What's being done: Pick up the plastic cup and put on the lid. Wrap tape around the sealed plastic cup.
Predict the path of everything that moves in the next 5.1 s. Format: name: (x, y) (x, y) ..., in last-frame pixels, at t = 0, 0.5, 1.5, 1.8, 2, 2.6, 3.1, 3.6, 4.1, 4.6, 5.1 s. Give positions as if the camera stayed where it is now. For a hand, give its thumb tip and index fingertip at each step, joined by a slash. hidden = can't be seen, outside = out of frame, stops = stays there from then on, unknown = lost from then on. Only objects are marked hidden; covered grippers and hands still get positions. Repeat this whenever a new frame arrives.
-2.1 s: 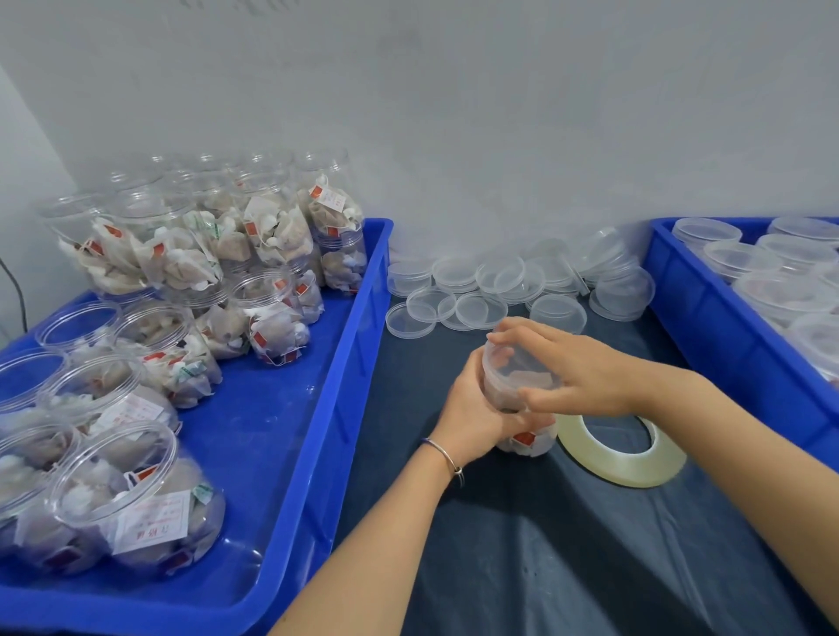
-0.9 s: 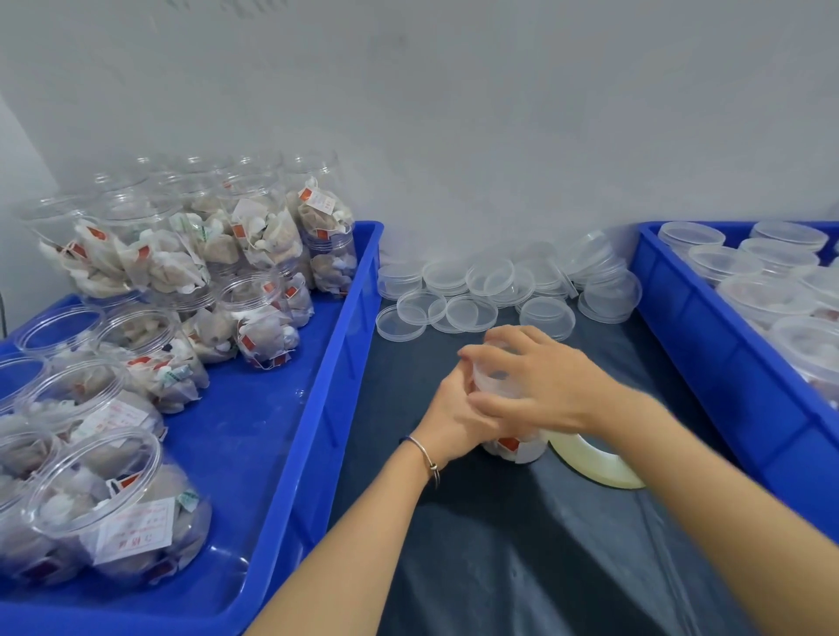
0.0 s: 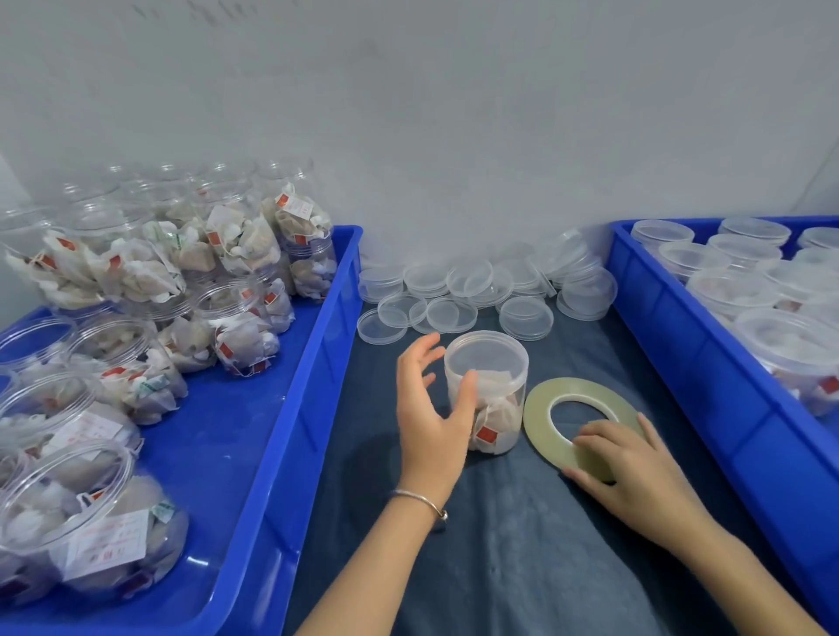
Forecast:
yellowish tape roll: (582, 424) (604, 460) (596, 466) (590, 475) (593, 478) (569, 454) (566, 453) (558, 449) (549, 450) (551, 443) (559, 442)
left hand: (474, 379)/(444, 341) (587, 426)/(566, 375) (517, 407)/(543, 424) (518, 418)/(547, 436) (524, 421)/(540, 453) (559, 455)/(555, 429) (555, 454)/(560, 441) (545, 453)/(549, 434) (541, 440)/(543, 449) (549, 449)/(544, 435) (537, 434)/(537, 447)
right hand: (560, 471)/(568, 447) (595, 428)/(595, 465) (595, 451)/(608, 485) (593, 495)/(600, 495) (599, 508)/(601, 501) (564, 456)/(560, 472) (559, 451)/(547, 438) (556, 456)/(541, 442) (554, 459)/(533, 440) (552, 455)/(535, 439) (549, 454)/(540, 429)

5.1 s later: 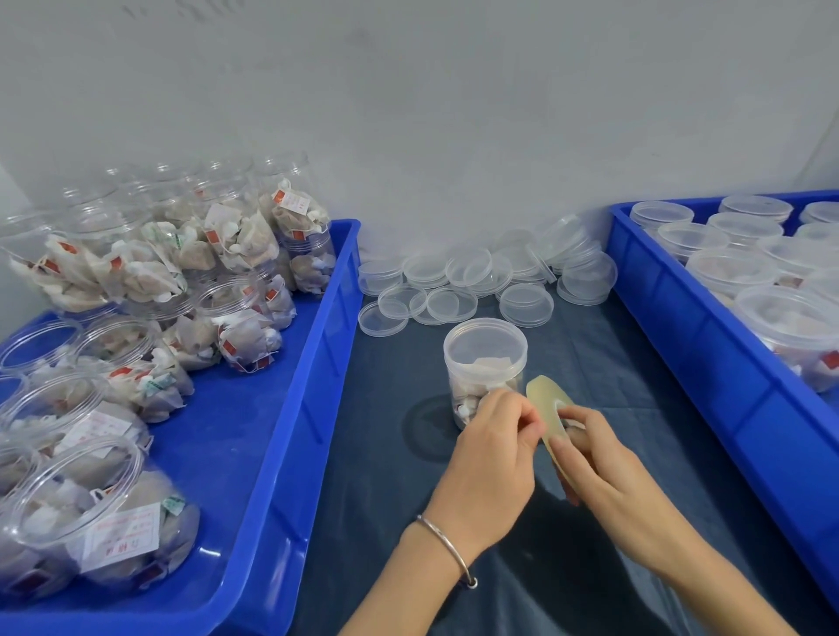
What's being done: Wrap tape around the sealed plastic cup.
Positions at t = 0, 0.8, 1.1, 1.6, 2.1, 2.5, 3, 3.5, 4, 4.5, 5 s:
clear plastic cup of tea bags: (484, 380) (484, 380) (484, 380) (484, 380) (484, 380) (484, 380) (484, 380) (481, 385) (467, 387) (489, 418) (489, 418)
translucent round lid: (485, 344) (485, 344) (485, 344) (485, 344) (485, 344) (485, 344) (485, 344) (480, 343) (463, 342) (483, 374) (483, 375)
yellowish tape roll: (557, 422) (597, 419) (642, 367) (621, 347) (614, 351) (596, 349) (589, 353) (552, 383) (623, 331) (599, 302) (531, 316)
left hand: (537, 417)/(537, 430) (529, 400)/(526, 410) (445, 396)/(446, 402) (444, 389)/(441, 399) (443, 384)/(439, 392) (441, 365)/(435, 373) (444, 355)/(450, 336) (523, 383)/(459, 320) (494, 386)/(454, 318) (494, 438)/(470, 348) (490, 436)/(473, 351)
right hand: (550, 436)/(540, 413) (579, 443)/(580, 368) (568, 388)/(551, 333) (549, 378)/(529, 334) (543, 375)/(524, 332) (534, 370)/(509, 328) (527, 365)/(502, 324) (526, 388)/(524, 319) (612, 369)/(640, 370) (561, 329)/(599, 336) (503, 337)/(524, 332)

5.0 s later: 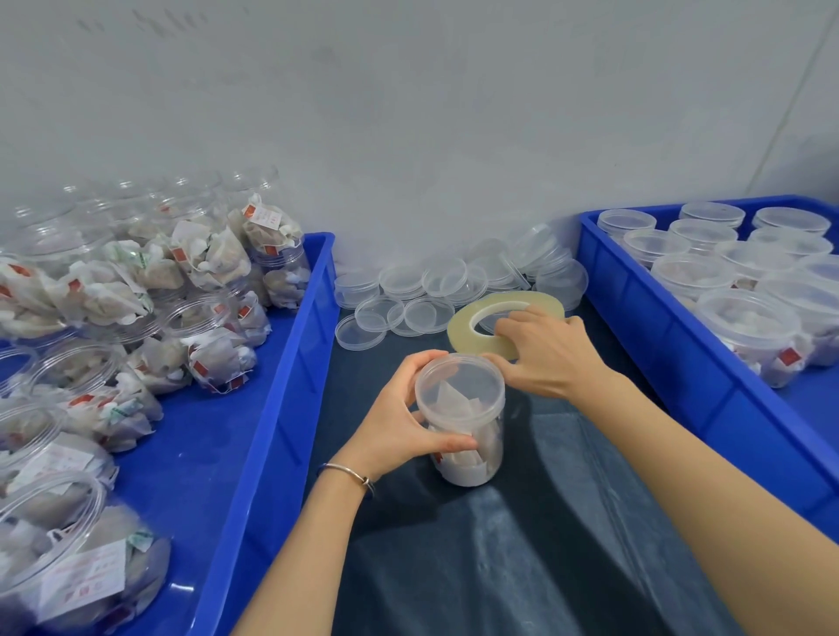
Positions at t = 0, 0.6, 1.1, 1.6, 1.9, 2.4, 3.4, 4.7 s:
clear plastic cup of tea bags: (464, 434) (458, 430) (452, 436) (453, 444) (452, 444) (452, 436) (452, 435) (450, 408)
translucent round lid: (460, 387) (452, 382) (447, 387) (449, 394) (448, 393) (445, 376) (441, 375) (442, 347)
yellowish tape roll: (506, 325) (514, 340) (545, 339) (514, 335) (502, 342) (502, 344) (500, 338) (547, 327)
left hand: (470, 448)/(450, 363) (489, 436)/(416, 351) (482, 431)/(435, 361) (470, 447)/(446, 366) (469, 446)/(446, 351) (512, 384)/(455, 347) (479, 383)/(464, 353) (483, 351)/(470, 336)
right hand: (479, 347)/(500, 341) (484, 356)/(514, 369) (534, 379)/(558, 361) (512, 358)/(531, 356) (492, 360)/(510, 359) (485, 369)/(509, 366) (483, 366)/(505, 360) (500, 348)/(522, 351)

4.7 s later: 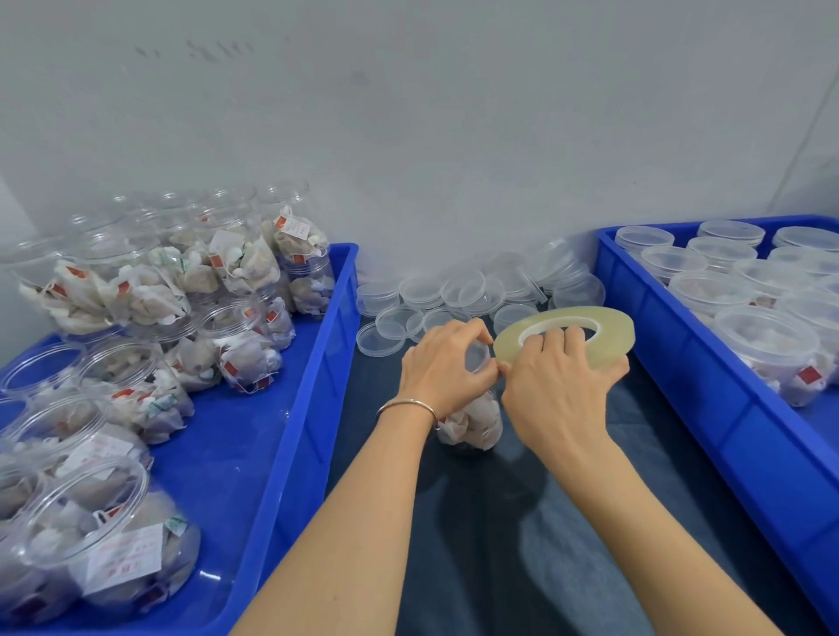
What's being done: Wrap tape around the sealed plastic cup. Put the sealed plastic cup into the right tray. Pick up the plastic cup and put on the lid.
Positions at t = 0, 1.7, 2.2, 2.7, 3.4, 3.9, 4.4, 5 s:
clear plastic cup of tea bags: (468, 413) outside outside hidden hidden hidden hidden hidden
translucent round lid: (461, 354) outside outside hidden hidden hidden hidden hidden
yellowish tape roll: (564, 338) (546, 385) stops
clear plastic cup of tea bags: (241, 254) (241, 254) (241, 254) (241, 254) (241, 254) (241, 254) (251, 231) (425, 379)
right hand: (518, 356)/(539, 360) (796, 397)/outside (814, 415)/(812, 412) (770, 329)/(788, 293) (260, 403)/(283, 331) (264, 409)/(285, 327) (264, 390)/(275, 336) (485, 378)/(505, 344)

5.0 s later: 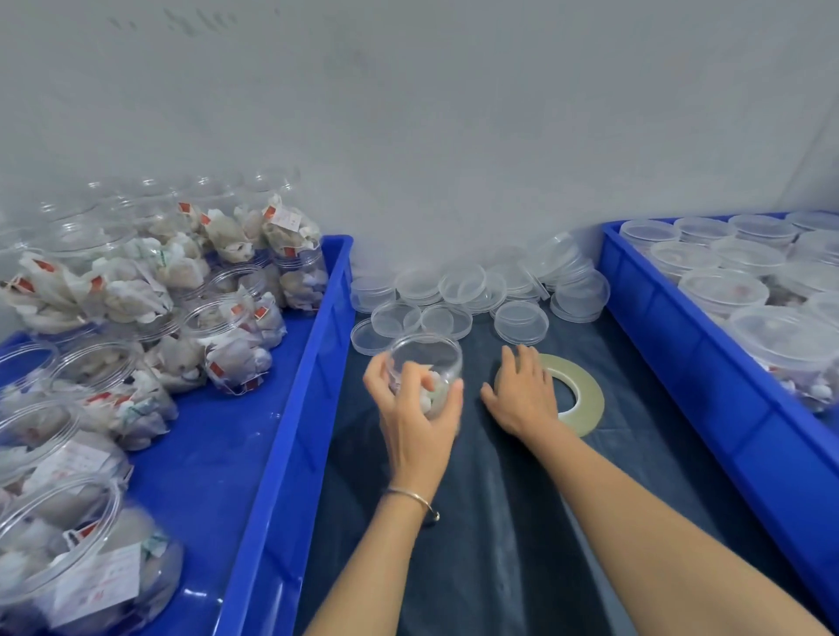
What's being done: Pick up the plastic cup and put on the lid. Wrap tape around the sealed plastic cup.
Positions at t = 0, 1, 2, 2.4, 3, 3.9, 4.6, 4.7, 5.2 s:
yellowish tape roll: (558, 395) (558, 395) (558, 395) (558, 395) (558, 395) (558, 395) (558, 395) (597, 395) (701, 447)
clear plastic cup of tea bags: (425, 383) (446, 397) (446, 397) (497, 423) (509, 441) (509, 446) (521, 445) (520, 444) (517, 420)
translucent round lid: (520, 319) (520, 319) (515, 322) (501, 372) (510, 391) (510, 393) (524, 399) (523, 399) (509, 372)
left hand: (461, 384)/(434, 383) (473, 400)/(437, 388) (477, 403)/(436, 380) (535, 441)/(462, 348) (528, 445)/(513, 388) (512, 402)/(517, 392) (555, 467)/(499, 382) (545, 463)/(489, 367) (591, 393)/(548, 314)
right hand: (487, 380)/(507, 343) (502, 343)/(554, 302) (500, 337)/(509, 306) (493, 408)/(480, 354) (486, 420)/(477, 382) (463, 426)/(454, 367) (569, 406)/(582, 376) (585, 438)/(596, 412) (636, 396)/(648, 434)

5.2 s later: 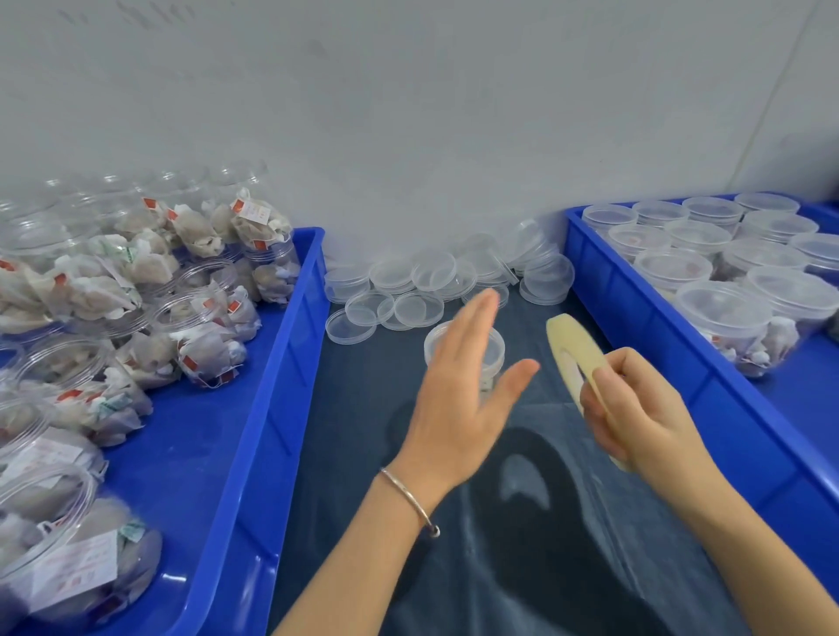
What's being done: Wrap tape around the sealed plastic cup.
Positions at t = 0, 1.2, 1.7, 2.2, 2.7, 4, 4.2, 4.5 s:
yellowish tape roll: (586, 383) (576, 420) (579, 422) (584, 422) (578, 424) (576, 423) (573, 427) (563, 431)
left hand: (537, 361)/(500, 292) (529, 380)/(530, 365) (515, 369)/(513, 363) (522, 375)/(532, 392) (522, 383)/(529, 364) (519, 396)/(519, 395) (515, 389)/(515, 397) (511, 388)/(506, 396)
right hand: (577, 363)/(592, 398) (548, 464)/(571, 446) (545, 471)/(563, 446) (548, 468)/(574, 440) (545, 465)/(570, 444) (543, 463)/(565, 446) (543, 467)/(566, 452) (542, 448)/(548, 409)

